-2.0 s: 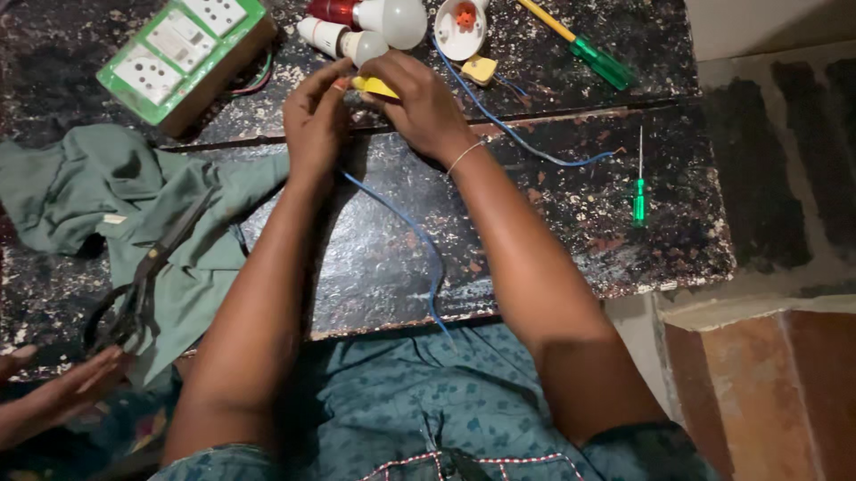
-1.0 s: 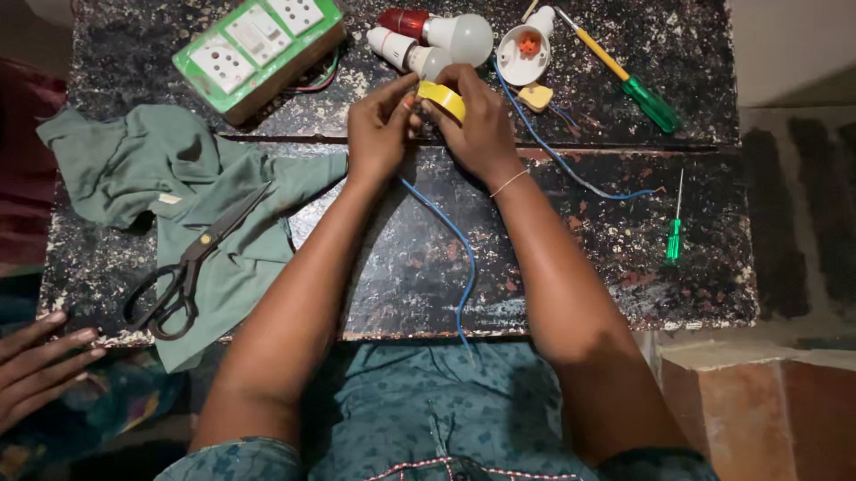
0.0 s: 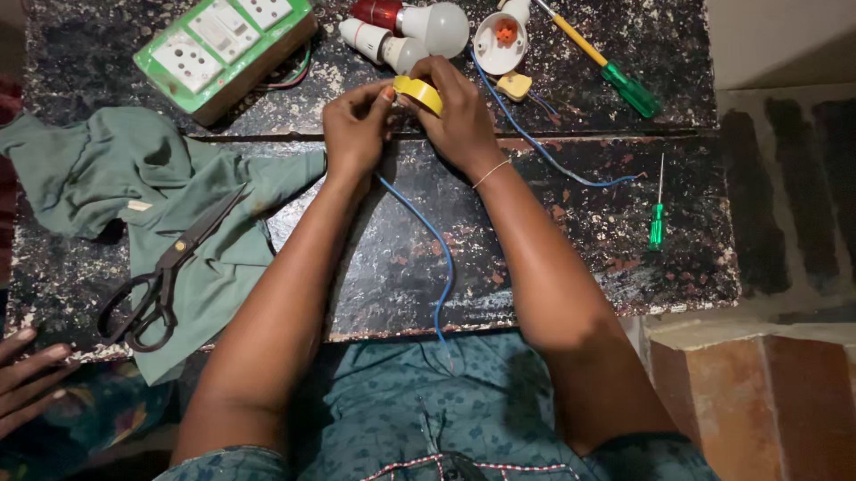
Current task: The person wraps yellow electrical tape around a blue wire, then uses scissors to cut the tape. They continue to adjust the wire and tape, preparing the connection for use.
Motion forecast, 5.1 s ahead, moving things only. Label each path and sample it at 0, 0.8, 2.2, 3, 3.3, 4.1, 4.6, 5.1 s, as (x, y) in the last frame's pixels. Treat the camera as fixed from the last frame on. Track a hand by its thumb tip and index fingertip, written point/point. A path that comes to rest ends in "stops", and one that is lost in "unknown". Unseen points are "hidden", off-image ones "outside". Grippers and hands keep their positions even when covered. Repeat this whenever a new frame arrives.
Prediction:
blue wire: (431, 227) (432, 229) (414, 228) (416, 231) (403, 231) (386, 222) (335, 248) (372, 227)
right hand: (401, 97)/(419, 73) (400, 101)/(417, 79) (415, 94)/(423, 76) (426, 100)/(416, 78) (424, 99)/(416, 76) (430, 96)/(420, 73) (427, 101)/(415, 75) (424, 101)/(417, 68)

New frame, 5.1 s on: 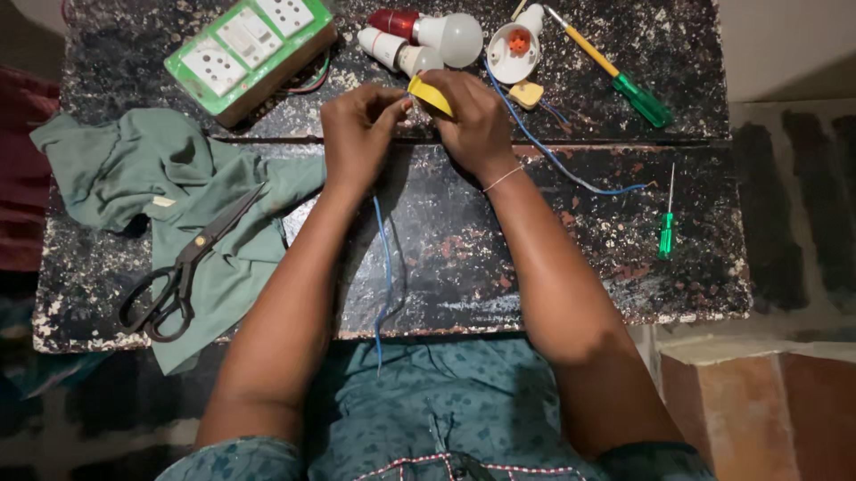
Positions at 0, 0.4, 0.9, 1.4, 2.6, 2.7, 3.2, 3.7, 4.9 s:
yellow electrical tape roll: (432, 96) (433, 92) (433, 96) (427, 102) (429, 96) (430, 94) (429, 98) (435, 85) (445, 75)
blue wire: (381, 227) (337, 231) (370, 232) (352, 233) (356, 223) (357, 223) (357, 226) (357, 224) (370, 211)
right hand: (434, 106)/(428, 74) (421, 99)/(433, 74) (435, 99)/(432, 78) (434, 105)/(425, 83) (426, 106)/(429, 64) (421, 110)/(420, 62) (430, 97)/(430, 55) (424, 99)/(454, 38) (422, 87)/(463, 35)

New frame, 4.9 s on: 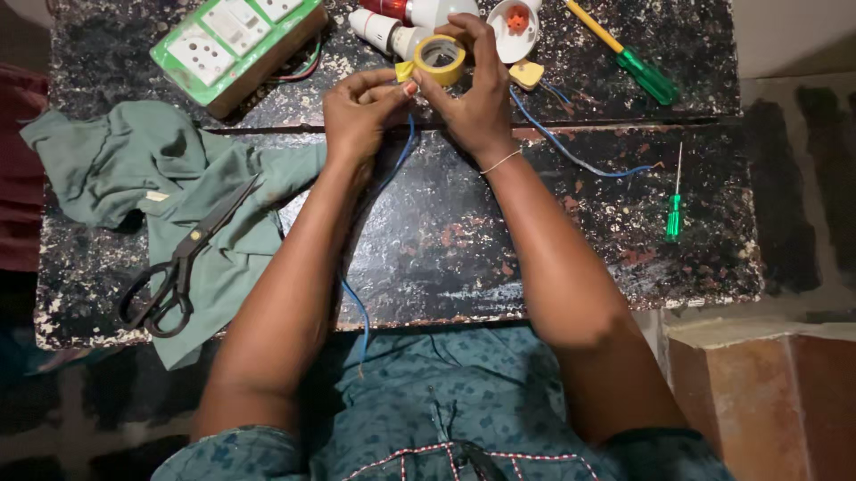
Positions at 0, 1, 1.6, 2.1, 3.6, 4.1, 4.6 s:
yellow electrical tape roll: (439, 60) (428, 63) (396, 73) (390, 67) (391, 96) (409, 98) (399, 103)
blue wire: (368, 203) (372, 186) (360, 209) (341, 315) (426, 218) stops
left hand: (407, 88)/(397, 74) (408, 85)/(397, 50) (417, 94)/(389, 38) (406, 98)/(371, 22) (399, 94)/(387, 79) (396, 78)/(412, 75) (395, 76)/(403, 81)
right hand: (416, 73)/(456, 17) (419, 67)/(419, 47) (417, 78)/(419, 64) (406, 85)/(406, 67) (413, 82)/(408, 72) (429, 73)/(420, 59) (418, 82)/(410, 64)

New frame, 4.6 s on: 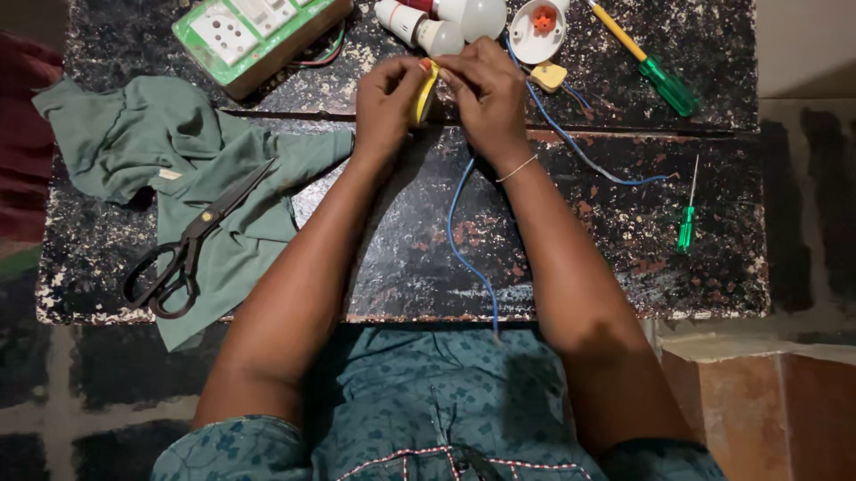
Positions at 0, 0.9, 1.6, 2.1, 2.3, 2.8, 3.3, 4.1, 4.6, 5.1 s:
yellow electrical tape roll: (424, 94) (416, 93) (412, 94) (406, 84) (418, 83) (429, 82) (450, 95) (450, 91) (443, 97) (436, 94)
blue wire: (451, 214) (470, 203) (483, 200) (447, 201) (444, 205) (462, 204) (467, 194) (465, 212) stops
left hand: (422, 65)/(429, 71) (408, 62)/(423, 71) (404, 63)/(423, 65) (418, 72)/(423, 62) (430, 76)/(436, 45) (443, 92)/(419, 12) (457, 116)/(431, 14) (464, 108)/(445, 41) (459, 105)/(451, 65) (460, 107)/(436, 84)
right hand: (447, 73)/(441, 54) (457, 67)/(454, 59) (456, 73)/(453, 56) (453, 63)/(451, 51) (447, 72)/(452, 60) (450, 68)/(455, 66) (487, 44)/(494, 42) (464, 59)/(471, 53) (455, 72)/(460, 65) (456, 67)/(462, 60)

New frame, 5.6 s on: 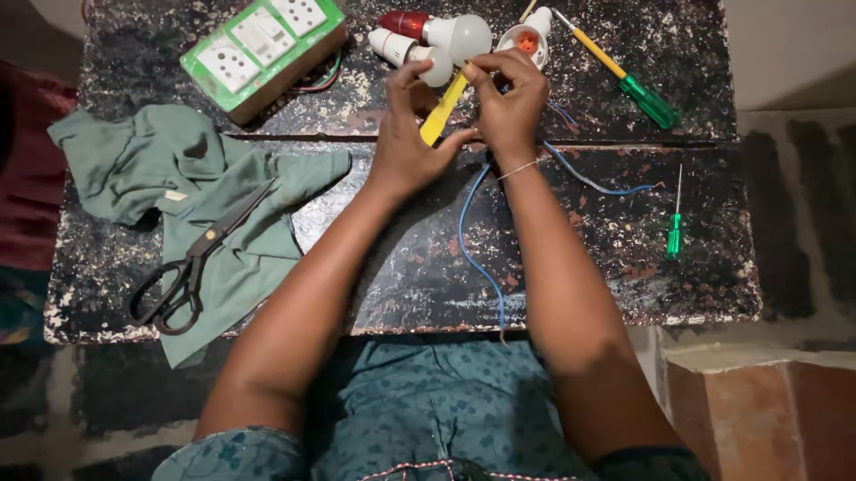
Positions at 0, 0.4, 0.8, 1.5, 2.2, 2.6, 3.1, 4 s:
yellow electrical tape roll: (436, 123) (438, 125) (442, 152) (455, 95) (432, 144) (435, 143) (432, 143) (430, 139)
blue wire: (463, 214) (469, 217) (476, 220) (489, 213) (484, 213) (479, 207) (464, 207) (452, 203)
left hand: (473, 134)/(422, 60) (467, 136)/(439, 82) (452, 99)/(442, 88) (453, 102)/(461, 72) (461, 101)/(471, 100) (463, 101)/(473, 106) (457, 90)/(462, 81) (447, 83)/(457, 83)
right hand: (469, 69)/(473, 62) (473, 76)/(474, 64) (458, 91)/(452, 77) (473, 70)/(472, 59) (482, 80)/(461, 84) (499, 77)/(463, 79) (468, 79)/(471, 67) (472, 75)/(468, 76)

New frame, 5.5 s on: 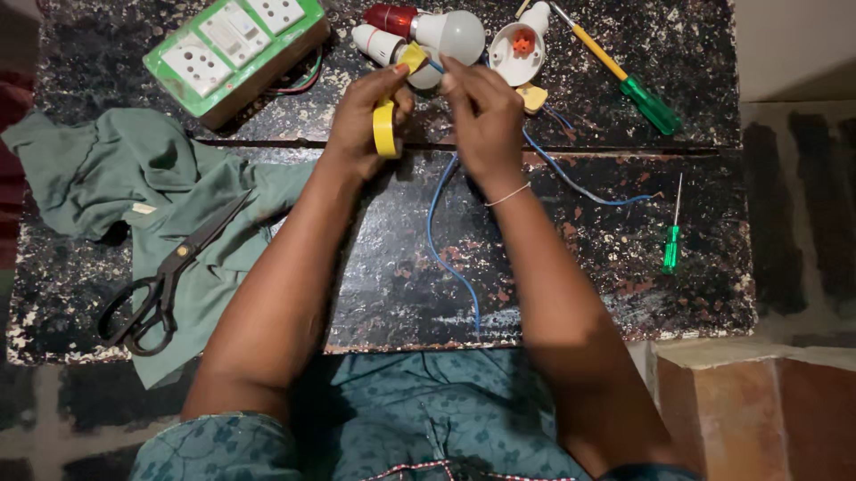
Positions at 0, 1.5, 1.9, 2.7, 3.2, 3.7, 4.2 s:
yellow electrical tape roll: (387, 130) (398, 137) (399, 134) (407, 130) (497, 79) (483, 85) (466, 80)
blue wire: (433, 204) (449, 209) (461, 218) (437, 221) (443, 221) (436, 218) (356, 237)
left hand: (399, 69)/(406, 87) (414, 79)/(428, 85) (409, 76)/(420, 89) (408, 71)/(424, 77) (444, 105)/(463, 86) (442, 107)/(443, 72) (414, 69)/(412, 65)
right hand: (445, 77)/(446, 56) (440, 86)/(448, 84) (433, 89)/(439, 81) (425, 123)/(412, 101) (491, 52)/(486, 56) (481, 57)/(472, 61) (467, 100)/(451, 58)

